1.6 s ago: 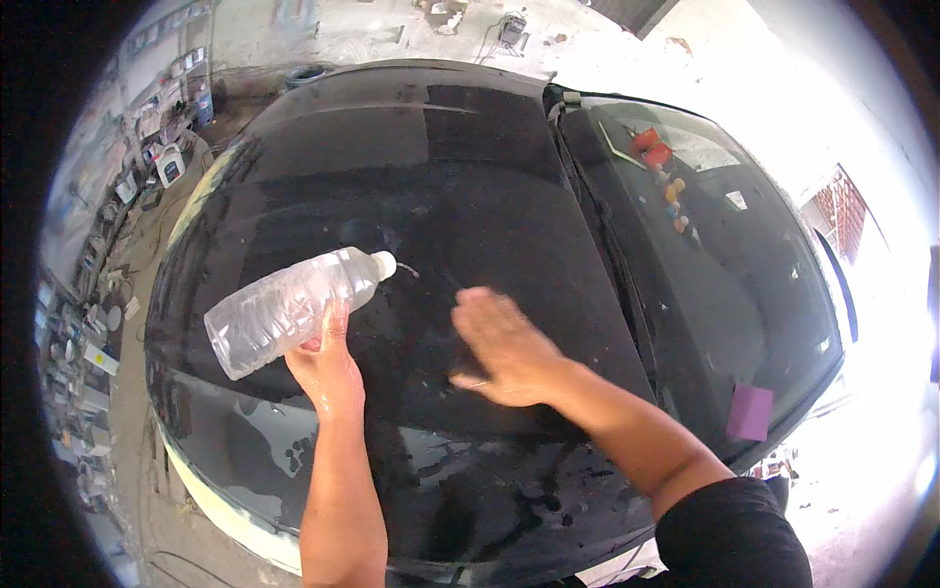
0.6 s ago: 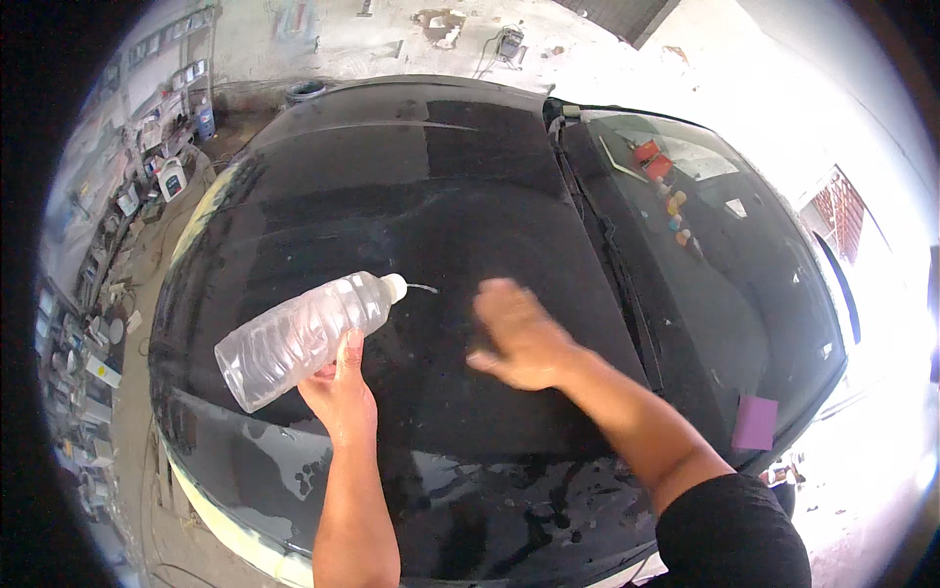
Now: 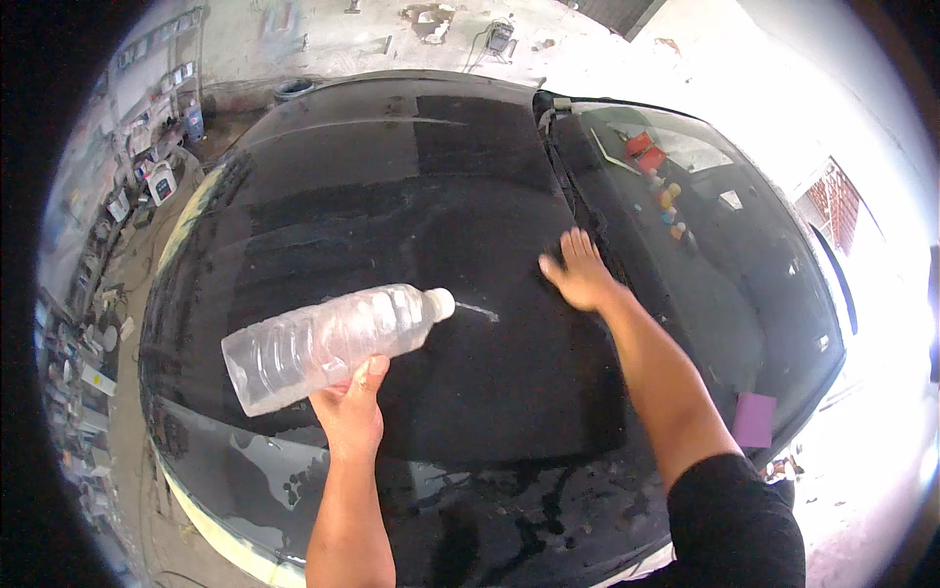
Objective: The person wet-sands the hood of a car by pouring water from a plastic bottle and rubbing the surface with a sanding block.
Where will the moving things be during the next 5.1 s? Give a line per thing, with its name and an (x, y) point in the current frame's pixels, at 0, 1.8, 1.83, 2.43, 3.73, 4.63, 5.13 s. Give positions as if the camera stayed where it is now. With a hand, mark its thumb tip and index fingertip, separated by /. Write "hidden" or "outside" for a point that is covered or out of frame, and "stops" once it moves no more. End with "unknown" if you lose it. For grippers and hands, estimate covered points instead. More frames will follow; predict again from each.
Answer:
clear plastic water bottle: (332, 345) (325, 338) (331, 333) (348, 325) (244, 332) (241, 358) (252, 351)
dark sanding block: hidden hidden hidden hidden (540, 368) (468, 383) (470, 327)
left hand: (380, 360)/(339, 324) (369, 351)/(328, 317) (377, 350)/(337, 315) (373, 342)/(356, 320) (284, 337)/(252, 325) (303, 337)/(257, 324) (307, 339)/(266, 326)
right hand: (541, 262)/(567, 234) (575, 396)/(615, 352) (569, 370)/(607, 334) (503, 370)/(538, 322) (501, 394)/(519, 334) (452, 401)/(459, 331) (450, 351)/(464, 287)

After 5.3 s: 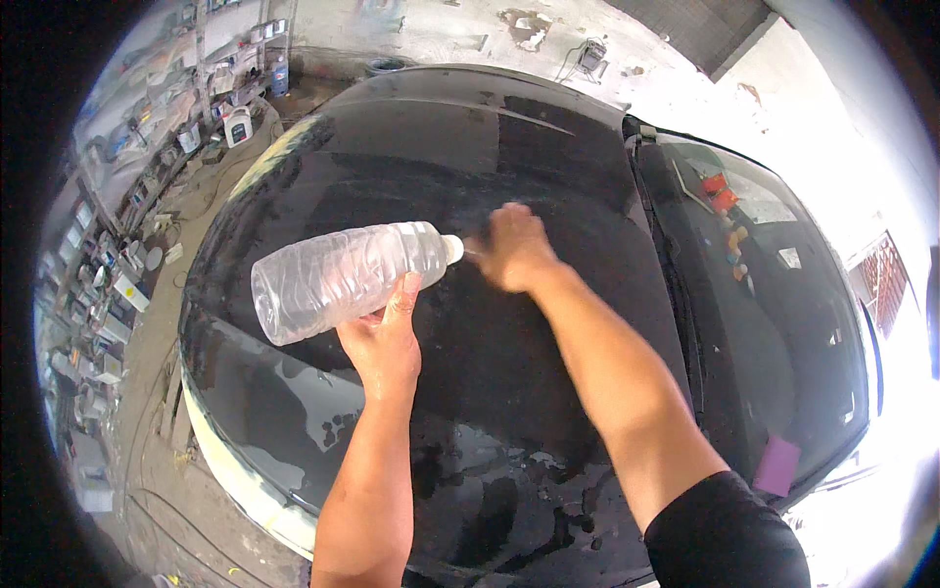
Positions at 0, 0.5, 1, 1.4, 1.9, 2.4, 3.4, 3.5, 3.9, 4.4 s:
clear plastic water bottle: (352, 278) (347, 280) (344, 286) (344, 290) (365, 286) (357, 287) (374, 276) (391, 272) (357, 279) (250, 295)
dark sanding block: (491, 241) (461, 217) (468, 214) (583, 232) (615, 249) (612, 296) (615, 328) (615, 336) (611, 371) (566, 384)
left hand: (411, 276)/(368, 255) (401, 271)/(353, 254) (396, 276)/(347, 262) (413, 283)/(363, 262) (407, 286)/(359, 265) (411, 293)/(370, 267) (436, 295)/(395, 255) (452, 291)/(410, 250) (430, 286)/(387, 253) (305, 306)/(273, 272)
right hand: (473, 247)/(508, 231) (445, 229)/(479, 209) (447, 225)/(481, 204) (563, 235)/(593, 221) (567, 249)/(594, 232) (576, 306)/(602, 272) (578, 340)/(608, 296) (570, 287)/(598, 269) (588, 388)/(613, 332) (542, 406)/(562, 341)

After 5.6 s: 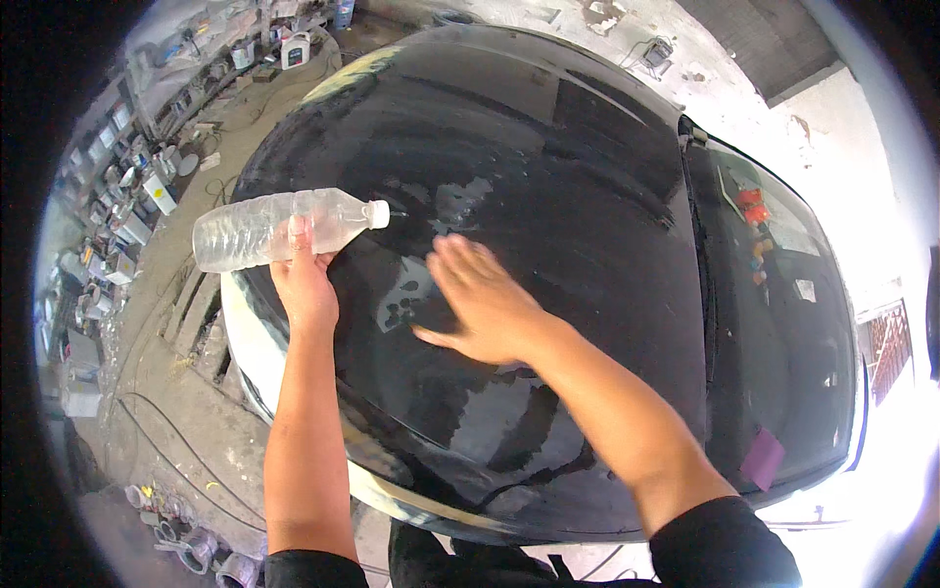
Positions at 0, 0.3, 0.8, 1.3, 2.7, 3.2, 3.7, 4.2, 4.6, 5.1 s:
clear plastic water bottle: (285, 228) (277, 231) (283, 225) (289, 219) (264, 156) (290, 153) (308, 151) (323, 149) (338, 153) (350, 148)
dark sanding block: hidden hidden hidden (627, 382) (477, 290) (446, 245) (403, 219) (395, 224) (457, 184) (461, 175)
left hand: (294, 220)/(300, 213) (292, 222)/(294, 217) (295, 219)/(293, 210) (307, 217)/(301, 210) (282, 175)/(285, 147) (315, 180)/(320, 151) (335, 172)/(341, 143) (353, 169)/(362, 142) (375, 172)/(375, 146) (397, 165)/(397, 138)
right hand: (427, 334)/(444, 254) (498, 371)/(514, 297) (435, 343)/(457, 269) (604, 388)/(628, 349) (442, 282)/(513, 280) (427, 243)/(497, 244) (391, 212)/(457, 206) (383, 222)/(446, 202) (435, 195)/(492, 180) (446, 182)/(500, 162)

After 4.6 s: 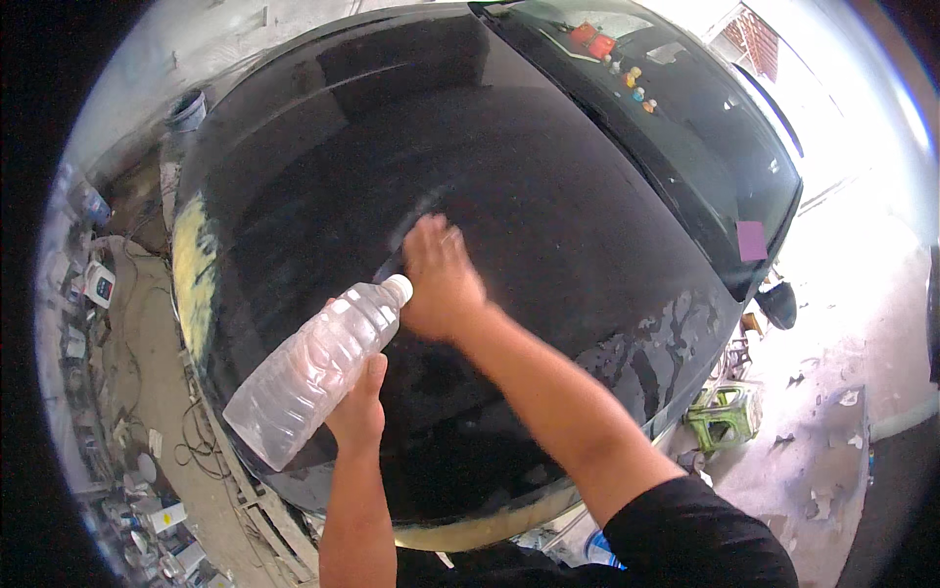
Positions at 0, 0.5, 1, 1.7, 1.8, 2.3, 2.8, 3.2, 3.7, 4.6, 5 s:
clear plastic water bottle: (316, 370) (312, 350) (318, 364) (299, 373) (311, 369) (265, 400) (249, 422) (236, 439) (259, 429) (335, 460) (408, 530)
dark sanding block: (405, 266) (397, 254) (390, 238) (430, 252) (446, 188) (413, 198) (361, 220) (366, 297) (473, 272) (506, 358) hidden
left hand: (376, 355)/(324, 322) (372, 323)/(332, 294) (372, 338)/(316, 308) (347, 330)/(290, 311) (360, 325)/(300, 304) (314, 355)/(254, 333) (296, 383)/(230, 358) (274, 400)/(215, 376) (309, 405)/(248, 359) (407, 449)/(331, 391) (390, 478)/(403, 437)
right hand: (400, 293)/(427, 234) (393, 273)/(417, 211) (387, 258)/(405, 199) (415, 276)/(420, 216) (415, 207)/(438, 164) (388, 221)/(407, 172) (338, 243)/(359, 189) (356, 325)/(353, 260) (437, 288)/(462, 235) (481, 370)/(508, 313) (426, 432)/(421, 377)

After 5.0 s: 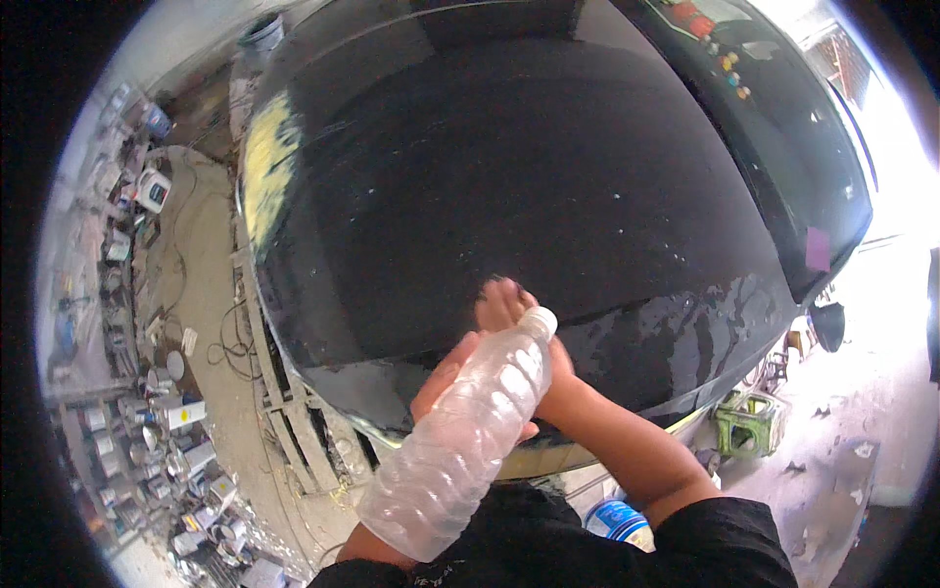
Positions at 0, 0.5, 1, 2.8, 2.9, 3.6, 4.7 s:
clear plastic water bottle: (461, 437) (456, 462) (434, 460) (331, 355) (328, 354) (296, 356) (301, 432)
dark sanding block: hidden hidden hidden (473, 146) (452, 138) (332, 247) hidden
left hand: (464, 372)/(478, 340) (443, 358)/(484, 351) (411, 384)/(450, 371) (304, 294)/(328, 274) (305, 292)/(328, 272) (272, 298)/(291, 276) (273, 360)/(301, 354)
right hand: (492, 347)/(501, 291) (428, 382)/(413, 340) (509, 325)/(520, 270) (434, 170)/(465, 121) (429, 150)/(463, 108) (336, 257)/(321, 209) (382, 319)/(357, 273)

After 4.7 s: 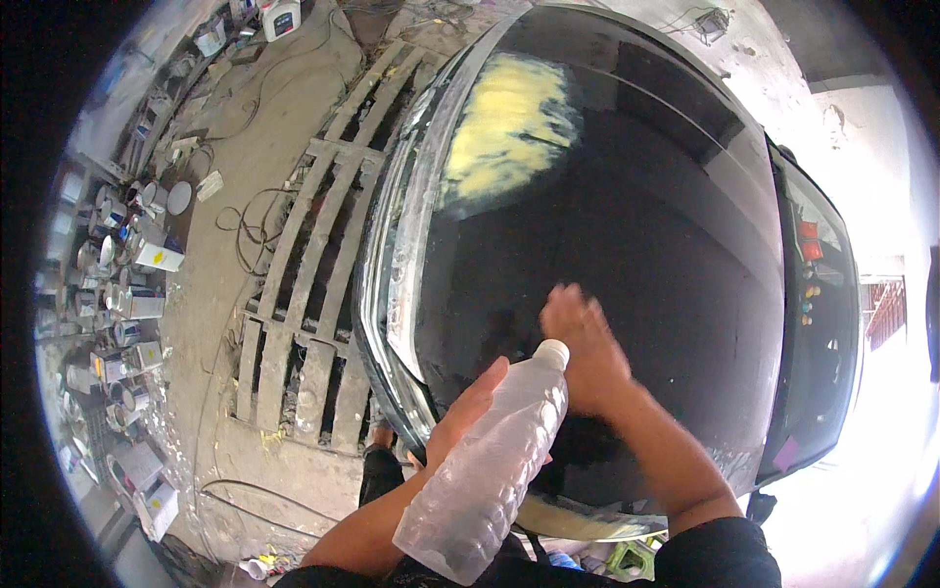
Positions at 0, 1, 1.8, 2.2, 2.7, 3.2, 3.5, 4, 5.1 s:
clear plastic water bottle: (486, 462) (426, 480) (456, 503) (463, 501) (484, 519) (535, 524) (547, 532) (481, 536) (443, 477)
dark sanding block: hidden (503, 326) (432, 374) (425, 365) (584, 438) (611, 444) (635, 438) (393, 389) (548, 318)
left hand: (482, 361)/(533, 381) (408, 375)/(458, 387) (453, 426)/(484, 406) (489, 442)/(502, 411) (488, 437)/(533, 435) (564, 482)/(549, 440) (567, 446)/(598, 453) (506, 469)/(491, 430) (457, 411)/(454, 375)
right hand: (543, 359)/(549, 304) (479, 336)/(489, 275) (445, 385)/(428, 337) (426, 373)/(420, 319) (569, 448)/(599, 394) (598, 453)/(635, 409) (615, 440)/(661, 408) (416, 384)/(420, 341) (527, 314)/(572, 266)

